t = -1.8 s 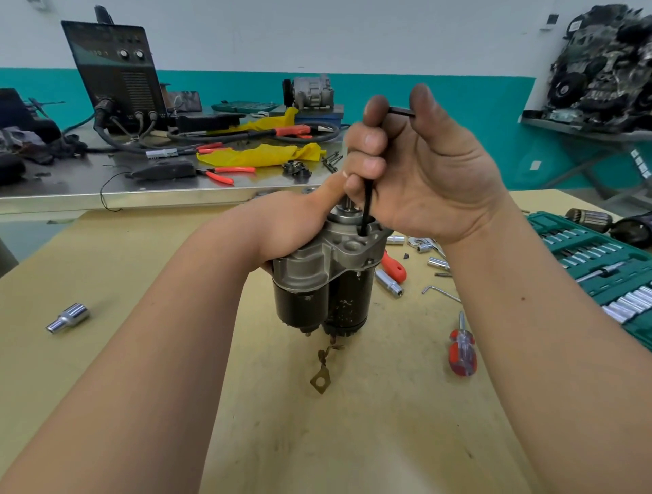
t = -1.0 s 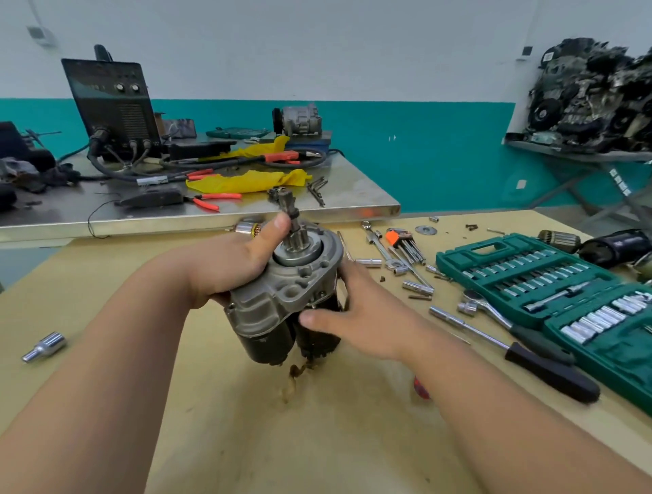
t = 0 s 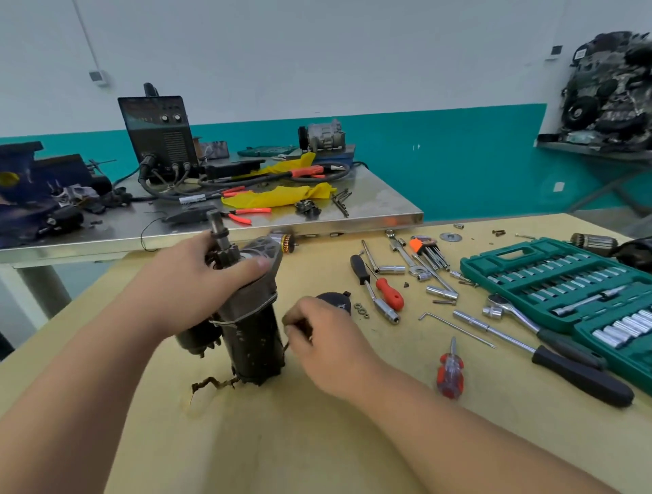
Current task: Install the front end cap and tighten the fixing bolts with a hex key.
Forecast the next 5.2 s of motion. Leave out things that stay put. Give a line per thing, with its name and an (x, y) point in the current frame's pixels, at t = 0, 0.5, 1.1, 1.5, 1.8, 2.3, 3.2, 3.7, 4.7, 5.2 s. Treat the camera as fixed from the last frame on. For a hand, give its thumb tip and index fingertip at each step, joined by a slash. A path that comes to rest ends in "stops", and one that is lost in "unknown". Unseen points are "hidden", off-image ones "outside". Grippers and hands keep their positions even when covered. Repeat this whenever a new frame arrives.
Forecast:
starter motor with gray end cap: (244, 311) (292, 322) (242, 313) (260, 335) (269, 352) (271, 357) (273, 358) (272, 355) (280, 360) (277, 348)
black hex key: (286, 345) (301, 341) (317, 337) (317, 337) (317, 337) (317, 337) hidden hidden hidden (376, 238)
silver fixing bolt: hidden hidden hidden (323, 195) (342, 217) (275, 351) (278, 353) stops
left hand: (271, 253)/(237, 264) (294, 250)/(302, 268) (241, 241)/(251, 248) (277, 259)/(281, 265) (292, 271)/(294, 278) (295, 270)/(291, 280) (288, 258)/(280, 286) (280, 254)/(282, 278) (295, 374)/(272, 270) (299, 357)/(267, 261)
right hand: (284, 325)/(279, 317) (371, 249)/(373, 250) (346, 248)/(354, 250) (334, 207)/(326, 186) (354, 224)/(332, 193) (286, 306)/(287, 299) (302, 318)/(281, 317) (311, 322)/(285, 316) (319, 341)/(317, 334) (375, 267)/(356, 262)

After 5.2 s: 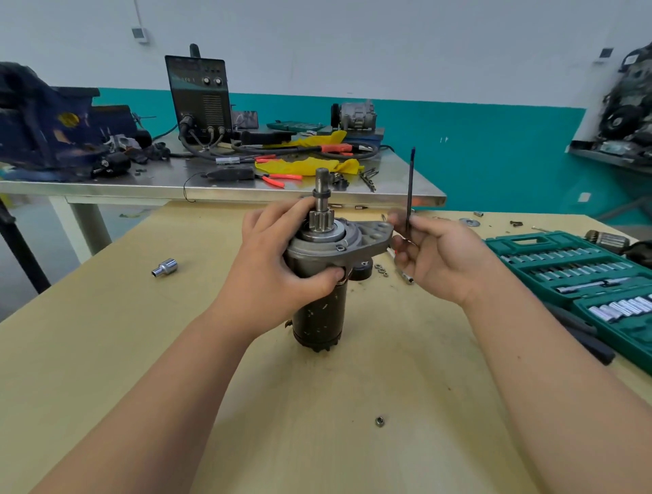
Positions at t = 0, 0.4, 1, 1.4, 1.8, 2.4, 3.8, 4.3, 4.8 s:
starter motor with gray end cap: (323, 267) (322, 267) (321, 270) (321, 274) (322, 279) (347, 276) (326, 270) stops
black hex key: (410, 196) (389, 177) (358, 186) (356, 182) (337, 193) (350, 190) (345, 163) (342, 174) (350, 180)
silver fixing bolt: (340, 245) (340, 245) (340, 249) (338, 248) hidden hidden hidden (333, 244) (327, 249)
left hand: (342, 272)/(320, 198) (348, 274)/(322, 198) (343, 273)/(330, 196) (349, 254)/(330, 199) (352, 230)/(337, 206) (372, 236)/(365, 228) (338, 219)/(344, 219) (315, 210)/(336, 232) (313, 218)/(339, 230)
right hand: (405, 221)/(391, 213) (379, 200)/(369, 189) (343, 203)/(341, 210) (326, 204)/(346, 218) (321, 207)/(345, 221) (316, 150)/(323, 174) (318, 171)/(338, 182) (329, 174)/(334, 176) (338, 176)/(327, 175)

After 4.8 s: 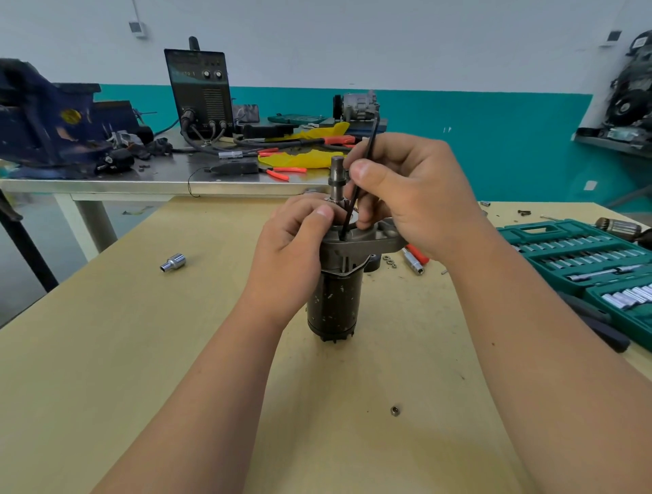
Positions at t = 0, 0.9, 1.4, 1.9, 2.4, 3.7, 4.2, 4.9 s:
black hex key: (364, 168) (352, 164) (358, 160) (356, 162) (409, 142) (343, 236) (349, 242) (361, 241)
left hand: (325, 208)/(352, 219) (359, 217)/(365, 214) (362, 216)/(360, 216) (356, 214)/(359, 220) (370, 234)/(357, 204) (365, 256)/(329, 180) (370, 260)/(335, 177) (379, 262)/(335, 177)
right hand: (350, 165)/(340, 164) (337, 166)/(337, 175) (332, 166)/(355, 181) (342, 158)/(340, 165) (395, 131)/(370, 107) (341, 220)/(334, 229) (335, 223)/(338, 238) (349, 227)/(353, 244)

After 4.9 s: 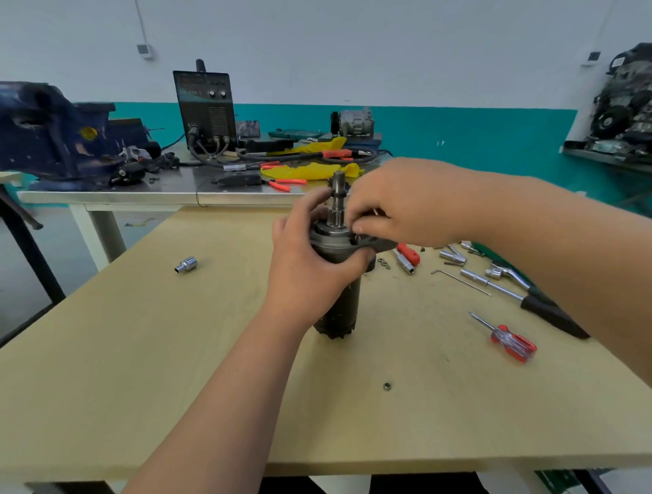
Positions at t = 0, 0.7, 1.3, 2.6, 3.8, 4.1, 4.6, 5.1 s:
starter motor with gray end cap: (338, 260) (336, 263) (341, 266) (342, 276) (350, 279) (348, 275) stops
black hex key: (356, 237) (347, 241) (351, 240) (352, 257) (417, 300) (367, 254) (359, 265) (432, 279)
left hand: (371, 255)/(334, 185) (366, 258)/(331, 192) (366, 257)/(330, 188) (366, 275)/(339, 199) (391, 279)/(358, 208) (386, 273)/(343, 200) (374, 282)/(339, 203) (382, 269)/(339, 198)
right hand: (345, 225)/(349, 240) (340, 223)/(361, 232) (340, 224)/(340, 241) (333, 233)/(364, 251) (360, 237)/(381, 247) (359, 238)/(372, 252) (341, 251)/(349, 258) (354, 227)/(376, 234)

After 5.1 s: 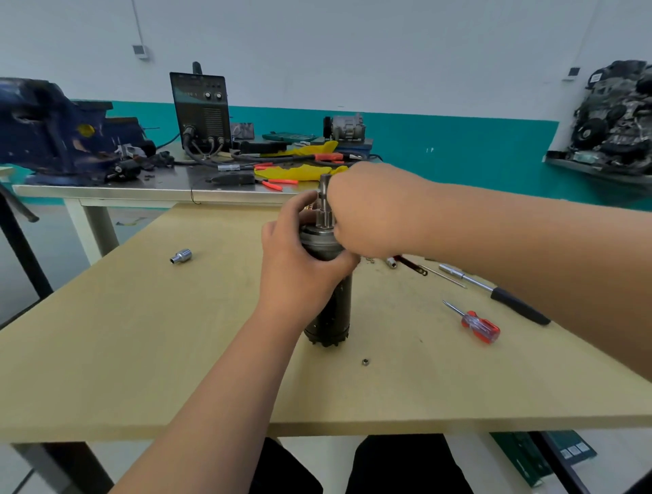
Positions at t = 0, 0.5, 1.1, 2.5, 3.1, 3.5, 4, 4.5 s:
starter motor with gray end cap: (327, 261) (332, 270) (344, 281) (339, 283) stops
black hex key: (402, 261) (347, 246) (367, 262) (358, 263) (350, 268) (350, 266) (418, 297) (356, 264)
left hand: (361, 254)/(324, 190) (362, 263)/(326, 195) (374, 280)/(337, 209) (373, 283)/(332, 209) (363, 286)/(332, 212) (367, 286)/(331, 213) (379, 283)/(338, 210) (369, 280)/(331, 206)
right hand: (336, 216)/(354, 221) (333, 235)/(336, 246) (357, 240)/(374, 256) (354, 250)/(350, 256) (341, 256)/(339, 264) (345, 247)/(332, 258) (359, 242)/(389, 256) (347, 257)/(357, 261)

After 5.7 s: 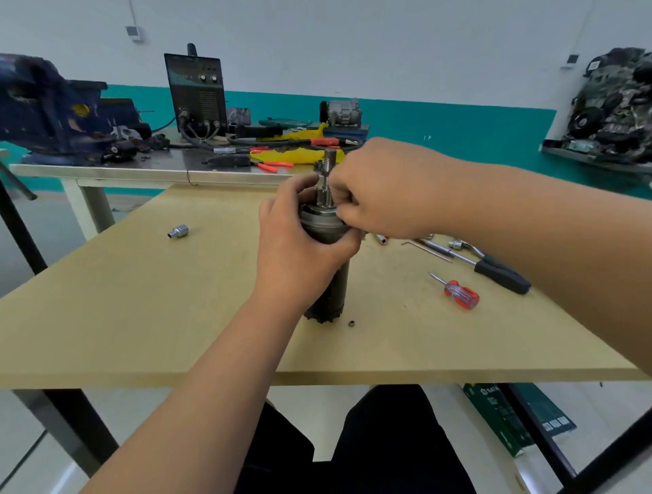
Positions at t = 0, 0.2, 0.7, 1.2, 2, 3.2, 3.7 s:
black hex key: (343, 219) (344, 219) (331, 226) (403, 250) (354, 174) (357, 174) (350, 166)
left hand: (363, 232)/(321, 176) (356, 234)/(319, 176) (344, 243)/(320, 182) (360, 239)/(323, 179) (360, 240)/(326, 188) (360, 223)/(334, 198) (355, 216)/(327, 194)
right hand: (331, 198)/(343, 211) (334, 207)/(339, 215) (328, 219)/(327, 227) (336, 201)/(353, 211) (358, 107)/(357, 113) (344, 114)/(317, 128) (345, 106)/(333, 122)

